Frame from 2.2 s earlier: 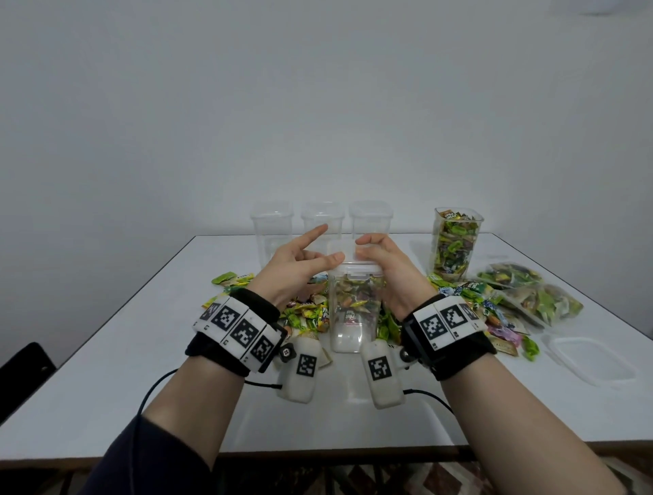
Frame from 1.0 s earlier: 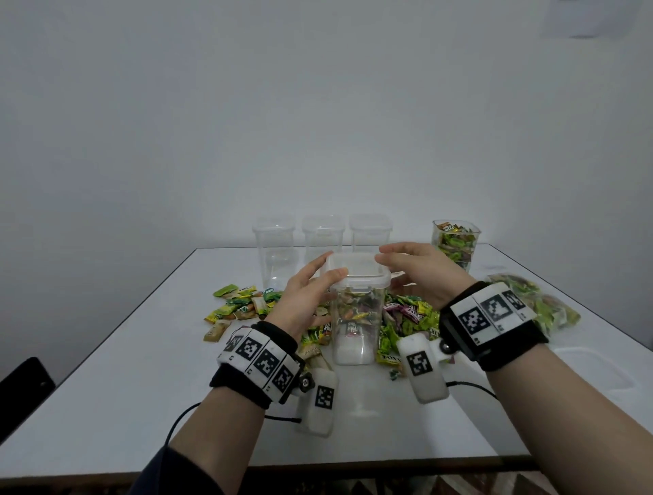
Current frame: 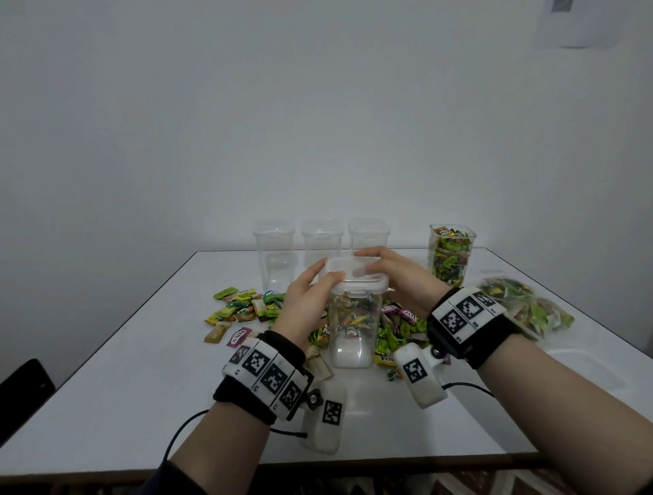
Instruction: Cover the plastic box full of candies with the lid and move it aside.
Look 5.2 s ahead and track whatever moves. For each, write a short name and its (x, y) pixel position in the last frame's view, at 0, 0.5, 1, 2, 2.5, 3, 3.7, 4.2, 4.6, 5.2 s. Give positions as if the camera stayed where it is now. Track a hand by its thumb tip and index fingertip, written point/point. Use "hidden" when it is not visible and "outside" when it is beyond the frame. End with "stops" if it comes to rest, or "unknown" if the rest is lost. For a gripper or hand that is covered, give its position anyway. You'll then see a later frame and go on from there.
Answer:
clear plastic box: (354, 322) (358, 331) (358, 329) (357, 328) (357, 328) (357, 328) (357, 328) (362, 332) (362, 322) (367, 315)
translucent plastic lid: (354, 274) (356, 280) (358, 278) (356, 277) (357, 275) (357, 275) (358, 274) (364, 282) (380, 228) (531, 279)
left hand: (339, 268)/(331, 256) (353, 273)/(334, 254) (349, 281)/(326, 256) (358, 284)/(350, 251) (357, 285)/(348, 256) (357, 287)/(347, 258) (363, 315)/(338, 261) (370, 328)/(351, 287) (367, 321)/(344, 281) (372, 313)/(361, 277)
right hand: (362, 269)/(352, 258) (365, 274)/(358, 253) (362, 274)/(355, 259) (358, 273)/(350, 255) (372, 270)/(371, 257) (373, 272)/(358, 257) (375, 266)/(371, 245) (367, 308)/(352, 268) (398, 215)/(394, 209) (545, 272)/(543, 261)

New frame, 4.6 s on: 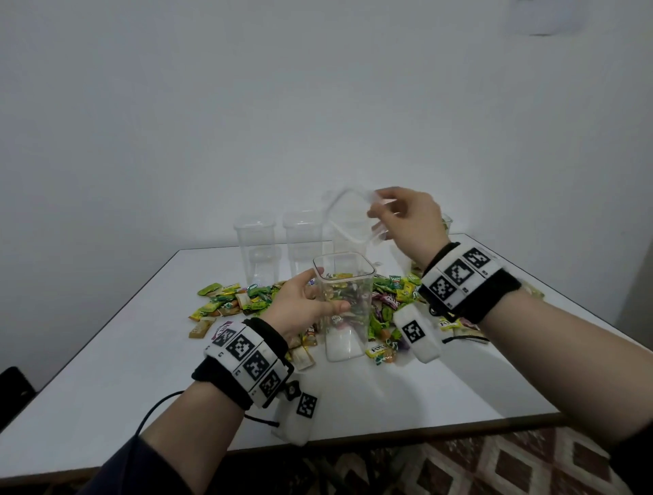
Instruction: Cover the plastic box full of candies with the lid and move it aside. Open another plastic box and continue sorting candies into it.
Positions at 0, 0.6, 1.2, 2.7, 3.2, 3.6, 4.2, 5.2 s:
translucent plastic lid: (356, 215) (502, 258) (556, 336) hidden hidden hidden hidden hidden
bunch of green wrapped candies: hidden hidden hidden hidden hidden hidden (282, 312) (269, 289)
bunch of green twist-wrapped candies: hidden hidden hidden hidden hidden hidden (391, 293) (393, 265)
left hand: (347, 306)/(325, 269) (352, 299)/(342, 265) (351, 300)/(342, 267) (291, 349)/(297, 314) (292, 345)/(283, 296) (301, 342)/(307, 301) (290, 323)/(290, 311) (280, 282)/(277, 281)
right hand: (373, 202)/(369, 197) (514, 251)/(512, 241) (565, 322)/(550, 312) (423, 334)/(404, 318) (380, 340)/(375, 290) (377, 331)/(360, 294) (397, 299)/(378, 287) (389, 273)/(388, 267)

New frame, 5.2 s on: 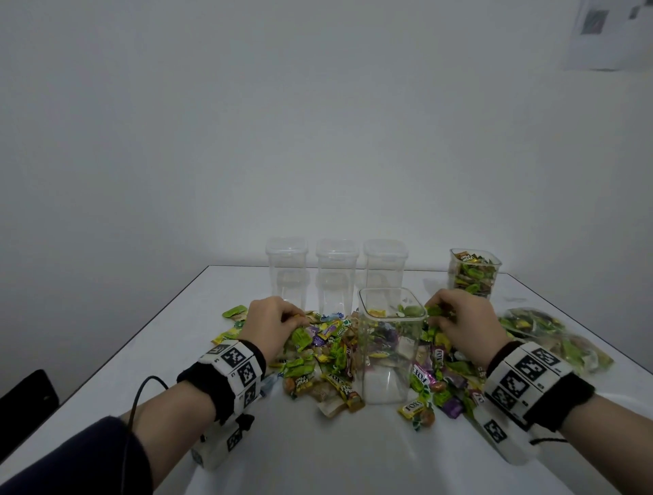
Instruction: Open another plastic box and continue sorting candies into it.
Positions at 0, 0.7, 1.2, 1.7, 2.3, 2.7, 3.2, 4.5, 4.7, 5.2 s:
bunch of green wrapped candies: (296, 322) (395, 261) (391, 306) (383, 385) (383, 385) (383, 385) (383, 385) hidden hidden hidden
bunch of green twist-wrapped candies: (435, 310) (438, 238) (447, 254) (414, 260) hidden hidden hidden hidden hidden hidden
bunch of green and yellow candies: hidden hidden hidden hidden hidden hidden hidden (290, 336) (288, 333) (279, 308)
bunch of green and pink candies: hidden hidden hidden hidden hidden hidden hidden (447, 349) (449, 344) (461, 330)
left hand: (308, 316)/(305, 315) (398, 239)/(400, 234) (407, 290)/(403, 284) (408, 331)/(356, 274) (393, 341)/(356, 288) (351, 358)/(340, 292) (289, 442)/(287, 372) (298, 345)/(295, 323) (300, 337)/(292, 325) (288, 306)/(285, 301)
right hand: (430, 319)/(429, 313) (439, 248)/(450, 238) (442, 257)/(451, 248) (411, 259)/(412, 251) (368, 296)/(372, 313) (444, 276)/(439, 293) (459, 452)/(445, 372) (442, 354)/(431, 349) (441, 350)/(431, 341) (464, 328)/(449, 328)

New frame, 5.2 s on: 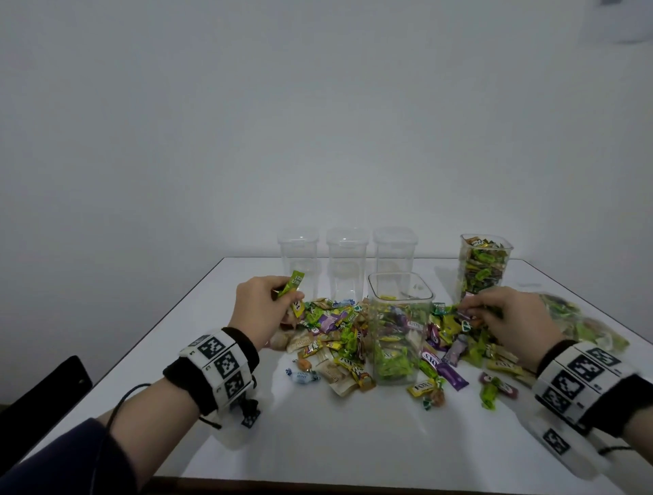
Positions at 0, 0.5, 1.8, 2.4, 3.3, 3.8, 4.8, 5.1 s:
bunch of green and yellow candies: (292, 293) (380, 237) hidden hidden hidden hidden hidden hidden
bunch of green and pink candies: (470, 311) (476, 271) (412, 256) hidden hidden hidden hidden hidden
left hand: (300, 291)/(297, 287) (386, 233)/(384, 224) (400, 314)/(371, 275) (399, 317)/(371, 279) (308, 430)/(314, 372) (333, 379)/(328, 324) (322, 340)/(324, 338) (324, 354)/(328, 340)
right hand: (473, 310)/(458, 310) (479, 267)/(467, 264) (415, 256)/(404, 259) (387, 273)/(381, 281) (486, 430)/(470, 369) (438, 391)/(435, 321) (437, 320)/(433, 318) (437, 315)/(433, 310)

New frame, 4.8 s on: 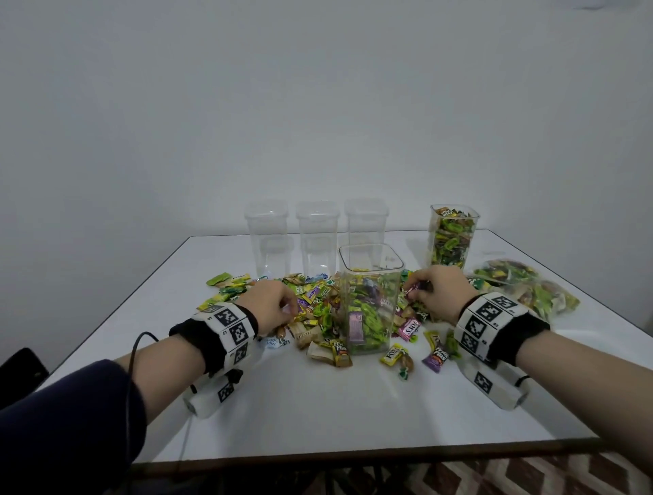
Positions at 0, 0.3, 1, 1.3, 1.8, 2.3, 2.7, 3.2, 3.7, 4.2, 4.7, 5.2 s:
bunch of purple and yellow candies: (290, 307) (292, 311) (316, 241) (375, 237) hidden hidden hidden hidden hidden hidden hidden hidden
bunch of purple wrapped candies: (416, 287) (418, 280) (439, 268) (443, 252) (428, 220) (374, 240) (354, 263) hidden hidden hidden hidden hidden
bunch of brown wrapped candies: hidden hidden hidden hidden hidden hidden hidden hidden hidden hidden (296, 329) (285, 314)
bunch of green, yellow and brown candies: hidden hidden hidden hidden hidden hidden hidden hidden hidden hidden (411, 320) (418, 298)
left hand: (294, 317)/(296, 315) (297, 330)/(301, 316) (325, 246)/(329, 237) (383, 238)/(384, 232) (384, 263)/(349, 228) (374, 279)/(336, 241) (374, 278)/(335, 241) (309, 306)/(295, 274) (287, 384)/(285, 336) (310, 358)/(301, 304) (305, 357)/(306, 328) (296, 325)/(293, 316)
right hand: (408, 290)/(404, 288) (408, 285)/(404, 281) (429, 276)/(422, 271) (432, 257)/(425, 250) (410, 226)/(403, 216) (364, 249)/(358, 247) (352, 251)/(349, 253) (433, 259)/(421, 255) (428, 387)/(419, 328) (409, 359)/(391, 299) (417, 332)/(405, 321) (414, 299)/(410, 299)

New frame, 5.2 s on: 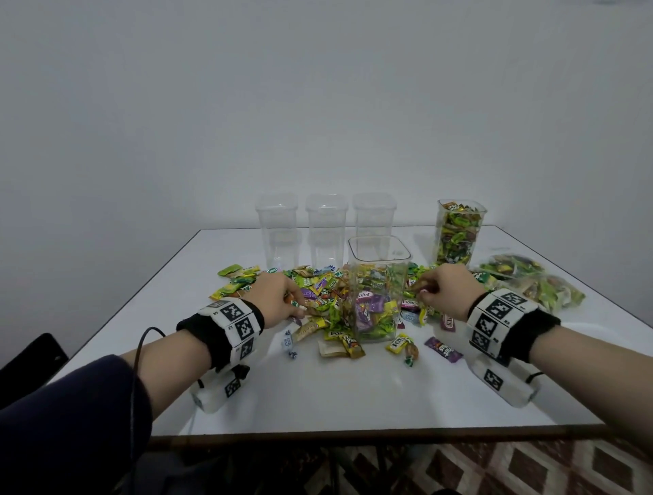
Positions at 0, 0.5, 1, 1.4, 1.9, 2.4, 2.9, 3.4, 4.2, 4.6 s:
bunch of brown wrapped candies: (295, 302) (286, 276) (343, 207) (386, 246) hidden hidden hidden hidden hidden hidden
bunch of green, yellow and brown candies: (423, 289) (441, 271) (441, 215) (428, 221) (407, 208) (380, 235) hidden hidden hidden hidden
left hand: (305, 313)/(302, 305) (301, 279)/(298, 276) (347, 203)/(344, 200) (388, 240)/(376, 241) (390, 272)/(353, 226) (383, 280)/(354, 232) (361, 295)/(341, 252) (302, 371)/(310, 322) (313, 342)/(306, 277) (308, 331)/(313, 299)
right hand: (420, 290)/(416, 290) (434, 275)/(429, 268) (445, 220)/(439, 213) (430, 221)/(425, 216) (411, 207)/(405, 200) (376, 239)/(371, 232) (404, 225)/(400, 232) (442, 376)/(421, 334) (396, 335)/(392, 292) (413, 321)/(403, 309)

